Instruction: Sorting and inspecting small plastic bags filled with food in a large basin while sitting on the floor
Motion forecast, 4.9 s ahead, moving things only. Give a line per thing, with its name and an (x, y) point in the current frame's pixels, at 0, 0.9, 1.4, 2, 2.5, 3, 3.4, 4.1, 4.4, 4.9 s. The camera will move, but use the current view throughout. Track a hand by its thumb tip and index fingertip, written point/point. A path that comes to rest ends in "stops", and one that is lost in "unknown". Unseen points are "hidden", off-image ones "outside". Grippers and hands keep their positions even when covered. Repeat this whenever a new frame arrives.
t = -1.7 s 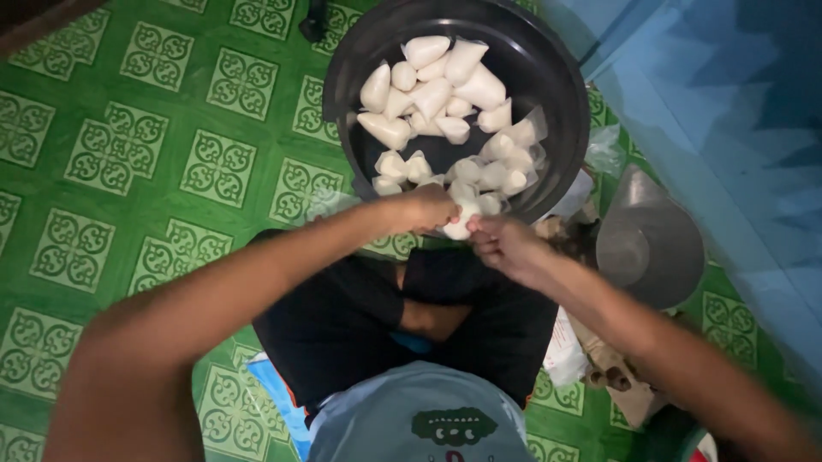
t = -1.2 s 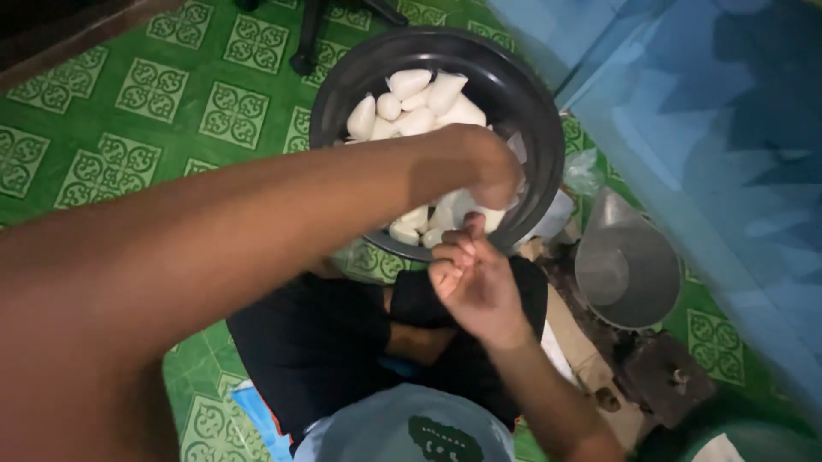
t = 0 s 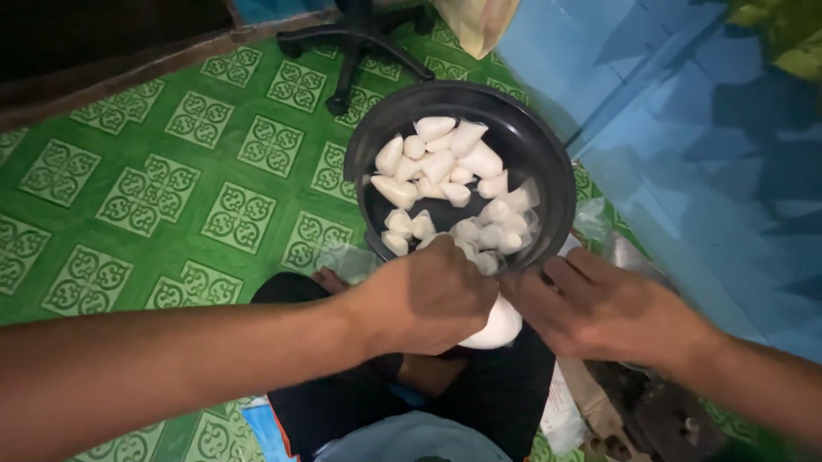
small plastic bag of white food: (493, 326) (492, 285) (532, 231) (472, 281) (458, 272) (450, 271) (453, 274) (456, 274) (454, 277) (454, 282)
left hand: (469, 296)/(464, 300) (493, 266)/(471, 274) (520, 240)/(508, 234) (456, 285)/(449, 289) (453, 266)/(452, 275) (446, 260)/(455, 265) (448, 266)/(454, 261) (459, 267)/(457, 261) (456, 268)/(457, 262) (451, 266)/(450, 265)
right hand: (523, 292)/(520, 282) (502, 269)/(513, 276) (505, 260)/(509, 267) (498, 279)/(482, 268) (473, 264)/(472, 273) (469, 258)/(462, 260) (463, 270)/(458, 261) (462, 262)/(463, 256) (453, 270)/(456, 259) (459, 266)/(458, 263)

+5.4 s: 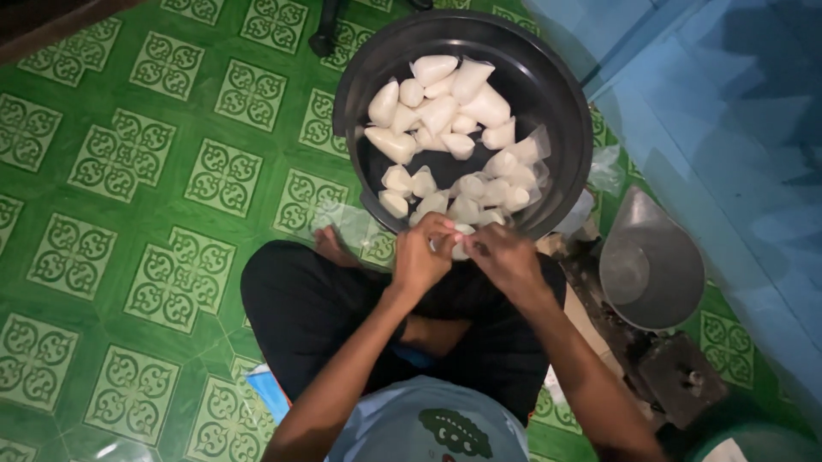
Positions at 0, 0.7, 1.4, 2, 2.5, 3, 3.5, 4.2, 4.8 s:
left hand: (459, 232)/(453, 226) (456, 237)/(452, 231) (444, 236)/(440, 232) (451, 248)/(459, 243) (442, 236)/(437, 253) (446, 241)/(447, 248) (458, 243)/(451, 242) (462, 232)/(448, 227) (457, 234)/(454, 229)
right hand: (467, 247)/(471, 239) (458, 238)/(464, 236) (470, 243)/(472, 240) (465, 244)/(466, 249) (465, 243)/(467, 254) (467, 244)/(471, 245) (473, 237)/(475, 245) (469, 229)/(472, 229) (464, 224)/(471, 226)

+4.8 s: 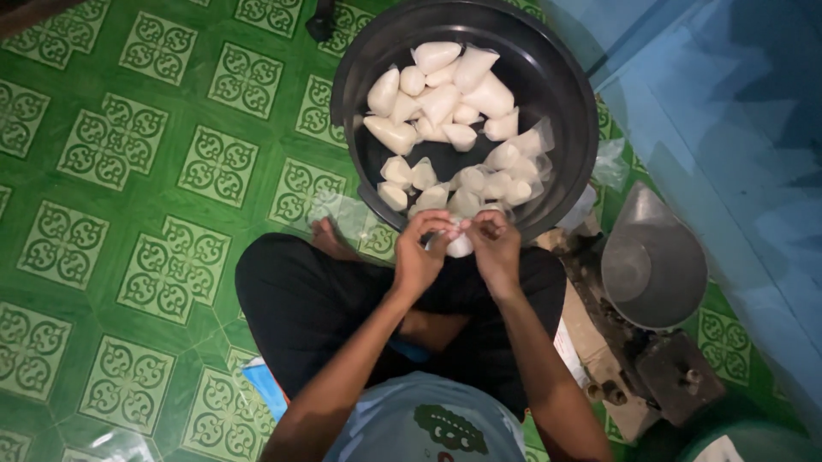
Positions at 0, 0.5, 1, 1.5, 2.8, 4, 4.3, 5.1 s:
small plastic bag of white food: (459, 243) (459, 245) (458, 245) (459, 245) (451, 251) (453, 242) (456, 235) (517, 213)
left hand: (457, 231)/(454, 226) (462, 233)/(460, 227) (453, 231)/(446, 198) (458, 230)/(443, 205) (455, 236)/(456, 232) (447, 216)/(445, 216) (469, 262)/(449, 220) (497, 278)/(458, 222)
right hand: (464, 220)/(471, 222) (464, 224)/(461, 221) (464, 226)/(467, 216) (469, 227)/(461, 231) (458, 245)/(465, 247) (466, 238)/(467, 234) (473, 233)/(476, 232) (541, 224)/(548, 208)

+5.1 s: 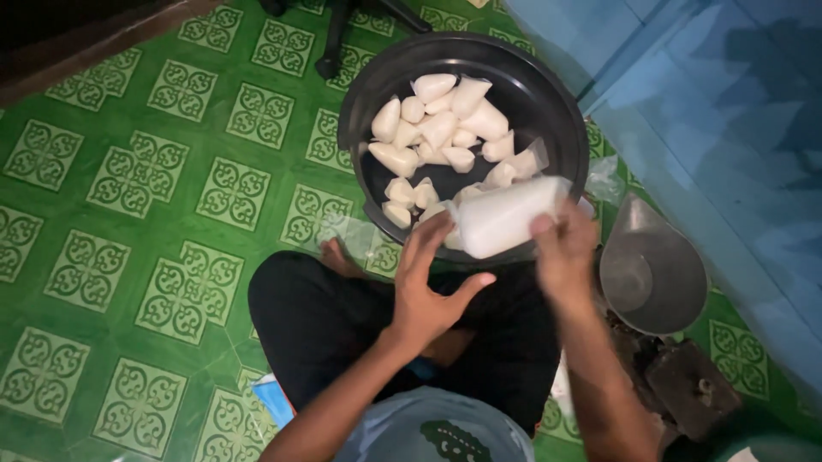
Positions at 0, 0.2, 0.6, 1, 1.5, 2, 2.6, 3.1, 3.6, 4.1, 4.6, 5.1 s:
small plastic bag of white food: (509, 216) (504, 195) (558, 96) (482, 107) (423, 82) (406, 93) stops
left hand: (490, 271)/(451, 220) (449, 282)/(438, 256) (314, 264)/(299, 255) (295, 264)/(271, 253) (308, 256)/(288, 240) (307, 261)/(288, 244) (307, 257)/(289, 241) (308, 257)/(289, 240) (309, 255)/(290, 240) (309, 258)/(288, 242) (320, 235)/(303, 222) (416, 201)/(409, 199)
right hand: (532, 225)/(539, 212) (497, 204)/(512, 165) (588, 87)/(599, 130) (504, 92)/(489, 112) (434, 74)/(439, 92) (409, 101)/(432, 79) (415, 93)/(428, 95) (429, 133)/(431, 131) (424, 215)/(435, 199) (390, 206)/(402, 184) (422, 192)/(430, 176) (444, 194)/(443, 190)

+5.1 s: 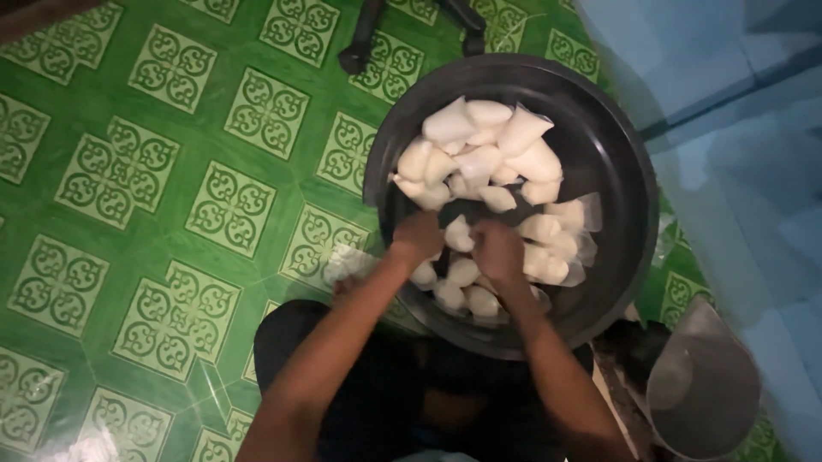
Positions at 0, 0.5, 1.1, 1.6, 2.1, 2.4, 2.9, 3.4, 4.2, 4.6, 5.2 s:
small plastic bag of white food: (459, 234) (502, 233) (531, 260) (557, 388) outside outside outside outside outside outside (538, 442)
left hand: (441, 232)/(433, 225) (447, 222)/(431, 230) (478, 251)/(473, 206) (559, 417)/(549, 322) outside/(553, 438) outside outside outside outside outside/(542, 432) outside/(576, 456)
right hand: (478, 240)/(477, 233) (520, 233)/(518, 230) (548, 256)/(544, 250) (593, 389)/(592, 388) outside outside outside outside outside outside/(607, 406) (552, 379)/(544, 347)

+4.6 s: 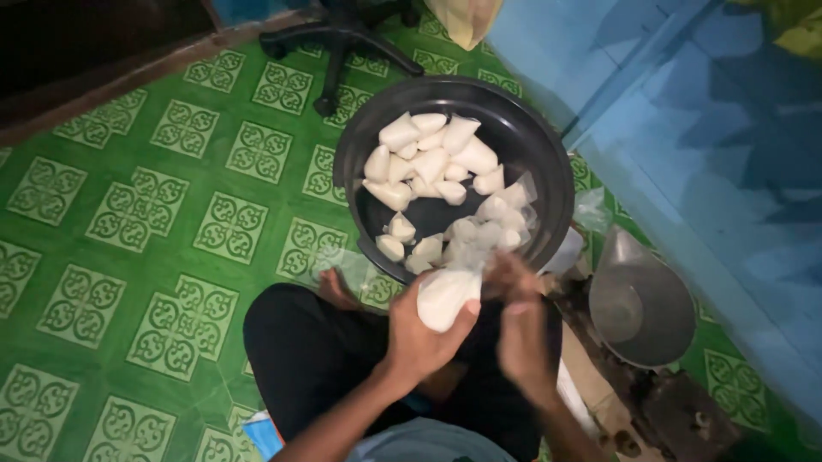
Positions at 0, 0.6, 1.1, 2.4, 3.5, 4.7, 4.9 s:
small plastic bag of white food: (447, 295) (464, 306) (448, 304) (461, 328) (458, 279) (471, 281) (472, 284)
left hand: (473, 305)/(452, 275) (478, 349)/(472, 276) (467, 336)/(455, 310) (486, 351)/(465, 330) (452, 276)/(449, 258) (455, 274)/(452, 276) (453, 273)/(453, 276)
right hand: (522, 309)/(500, 255) (490, 290)/(483, 272) (518, 250)/(488, 234) (489, 326)/(482, 292) (472, 264)/(468, 266) (481, 275)/(480, 275) (471, 295)/(474, 265)

